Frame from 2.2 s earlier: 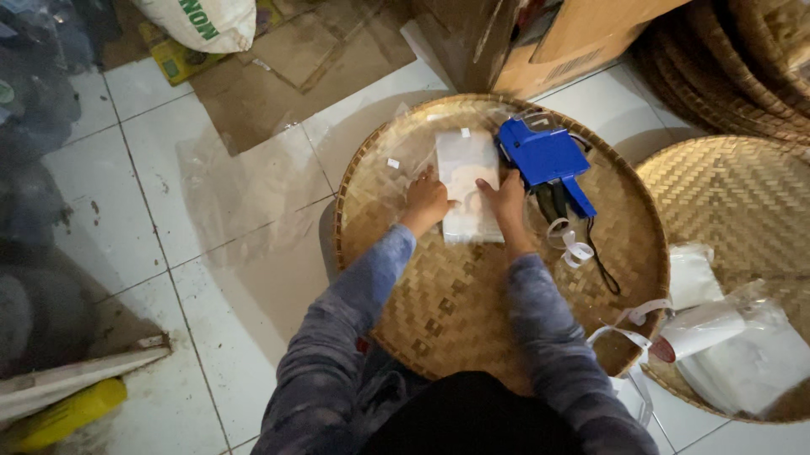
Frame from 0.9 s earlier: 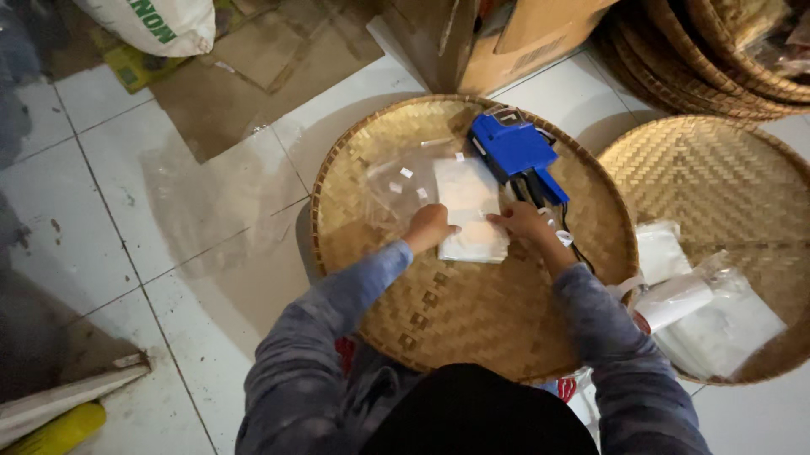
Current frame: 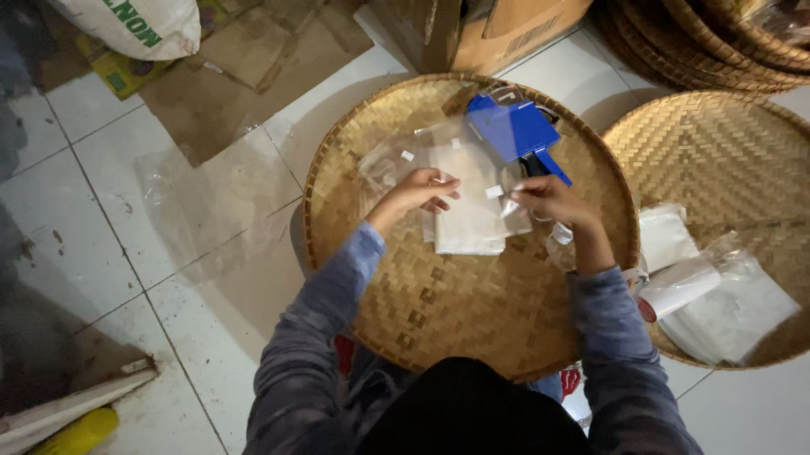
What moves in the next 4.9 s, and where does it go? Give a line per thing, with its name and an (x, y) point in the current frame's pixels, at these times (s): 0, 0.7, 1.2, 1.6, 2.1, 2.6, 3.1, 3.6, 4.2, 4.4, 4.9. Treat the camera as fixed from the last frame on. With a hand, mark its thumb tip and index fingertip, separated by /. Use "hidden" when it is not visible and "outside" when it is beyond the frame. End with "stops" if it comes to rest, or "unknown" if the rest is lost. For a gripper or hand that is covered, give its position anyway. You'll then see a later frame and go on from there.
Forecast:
blue price label gun: (516, 131) (508, 143) (554, 92) (579, 82) (570, 82) (546, 92) (547, 89) (643, 130) (627, 133) stops
clear plastic bag with label: (475, 177) (412, 178) (402, 174) hidden hidden hidden hidden hidden hidden hidden hidden
clear plastic bag with label: hidden hidden hidden (388, 169) (391, 178) (389, 187) (401, 230) (410, 235) stops
left hand: (456, 182)/(456, 188) (461, 208)/(462, 190) (460, 182)/(445, 162) (426, 149)/(426, 140) (410, 168)/(412, 171) (410, 147)/(407, 143) (415, 186)/(411, 183) (415, 167)/(415, 153) (413, 179)/(408, 136) (415, 159)/(408, 117) (424, 137)/(416, 108)
right hand: (506, 199)/(499, 199) (498, 174)/(507, 180) (530, 155)/(541, 156) (542, 147)/(553, 147) (537, 145)/(553, 149) (525, 154)/(539, 153) (528, 154)/(541, 146) (567, 151)/(577, 151) (565, 152)/(582, 146) (565, 153)/(593, 139) (563, 156)/(584, 149)

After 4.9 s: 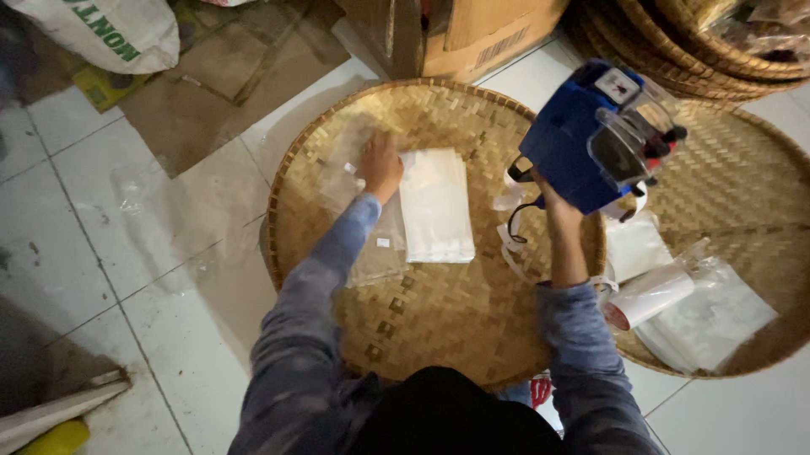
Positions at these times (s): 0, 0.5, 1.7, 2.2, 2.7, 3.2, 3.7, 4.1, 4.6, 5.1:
blue price label gun: (592, 139) (532, 154) (518, 191) (520, 190) (523, 189) (532, 164) (490, 199) (522, 199) stops
clear plastic bag with label: hidden (436, 200) (435, 194) (415, 168) (369, 199) (369, 199) (369, 199) (369, 199) (369, 199) hidden
clear plastic bag with label: hidden hidden hidden hidden (442, 199) (442, 199) (442, 199) (444, 198) (438, 193) (374, 183)
left hand: (400, 146)/(392, 118) (431, 203)/(407, 197) (410, 177)/(406, 183) (399, 163)/(386, 167) (336, 151)/(321, 131) (435, 203)/(407, 185) (428, 207)/(413, 194) (427, 195)/(415, 201) (417, 178)/(410, 178) (346, 166)/(338, 162)
right hand: (532, 165)/(553, 159) (528, 184)/(541, 165) (542, 225)/(560, 202) (542, 225)/(557, 193) (541, 223)/(557, 193) (537, 192)/(555, 168) (519, 216)/(534, 198) (548, 230)/(561, 208) (544, 232)/(556, 204) (541, 231)/(554, 199)

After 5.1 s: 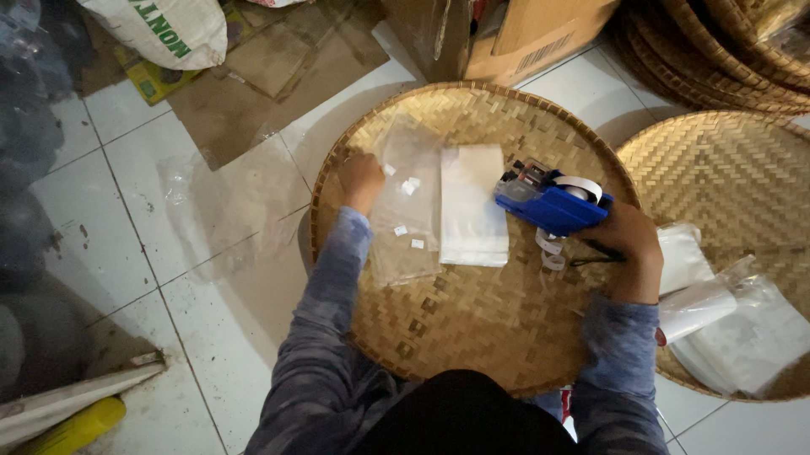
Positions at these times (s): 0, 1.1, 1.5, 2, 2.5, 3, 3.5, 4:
blue price label gun: (552, 202) (522, 198) (553, 201) stops
left hand: (380, 165)/(373, 161) (465, 217)/(443, 195) (462, 212)/(449, 205) (464, 209)/(442, 205) (462, 200)/(445, 201) (453, 196)/(441, 203) (458, 196)/(438, 204) (457, 196)/(436, 207)
right hand: (575, 238)/(589, 206) (550, 221)/(572, 207) (575, 236)/(593, 211) (572, 236)/(590, 205) stops

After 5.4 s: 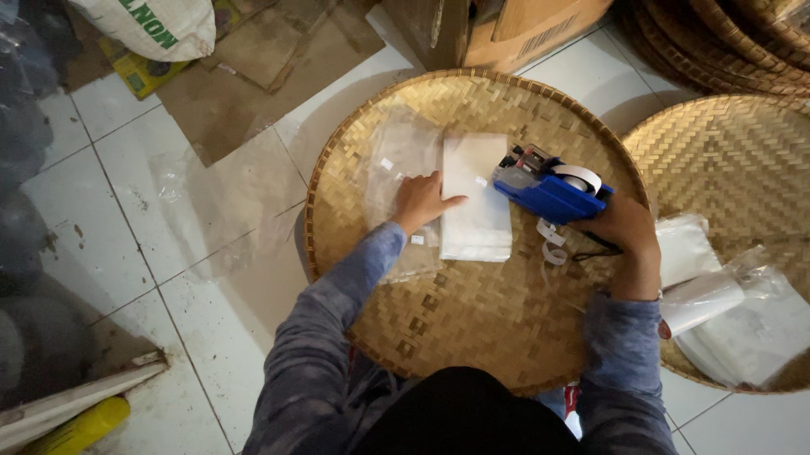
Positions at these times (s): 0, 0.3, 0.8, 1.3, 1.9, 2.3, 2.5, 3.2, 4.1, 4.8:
left hand: (464, 199)/(440, 187) (466, 203)/(445, 190) (457, 185)/(443, 193) (454, 183)/(443, 190) (454, 183)/(444, 190) (457, 185)/(441, 193) stops

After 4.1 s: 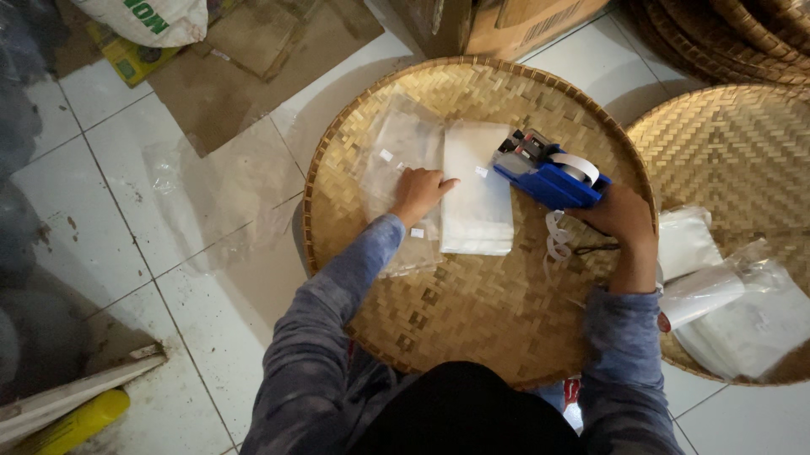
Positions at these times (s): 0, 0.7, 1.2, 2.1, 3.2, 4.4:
blue price label gun: (551, 174) (549, 176) (549, 175) (532, 187) (528, 184) (545, 184)
left hand: (461, 181)/(436, 189) (460, 182)/(436, 191) (460, 178)/(440, 187) (454, 172)/(442, 180) (462, 190)/(441, 166) (464, 186)/(441, 183)
right hand: (566, 214)/(590, 192) (564, 214)/(591, 192) (564, 213)/(590, 194) (559, 211)/(576, 192) (553, 208)/(572, 187) (565, 214)/(584, 192)

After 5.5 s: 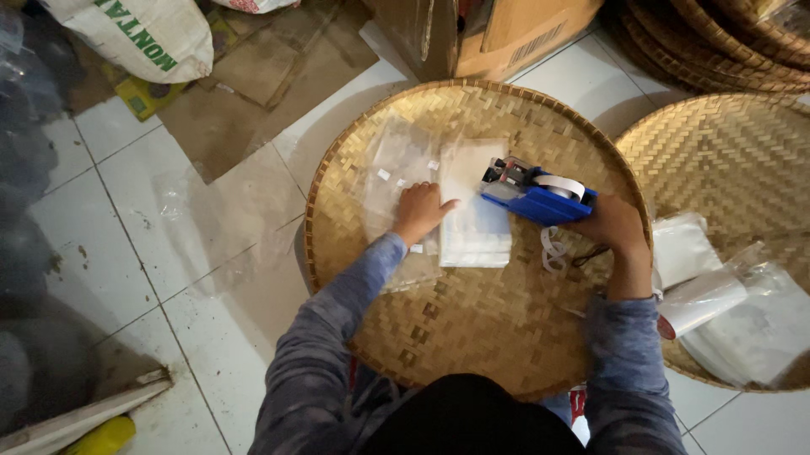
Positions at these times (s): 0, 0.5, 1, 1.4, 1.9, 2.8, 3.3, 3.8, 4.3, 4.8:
blue price label gun: (538, 196) (537, 195) (535, 195) (537, 196) (537, 201) (536, 198) (537, 195) (524, 193) (533, 169) (531, 192)
clear plastic bag with label: (473, 197) (473, 197) (473, 197) (473, 197) (473, 197) (473, 197) (473, 197) (472, 197) (442, 173) (410, 187)
left hand: (459, 203)/(435, 198) (447, 192)/(437, 198) (442, 189)/(433, 190) (441, 189)/(433, 185) (441, 193)/(435, 187) (459, 208)/(432, 212) (461, 207)/(439, 210) (444, 187)/(442, 190) (431, 168)/(430, 173) (398, 164)/(387, 141)
right hand: (559, 226)/(574, 200) (557, 227)/(575, 203) (557, 227)/(576, 203) (558, 226)/(575, 202) (559, 232)/(576, 211) (556, 229)/(571, 207) (556, 227)/(573, 203) (545, 220)/(559, 198) (537, 204)/(553, 169) (554, 223)/(566, 199)

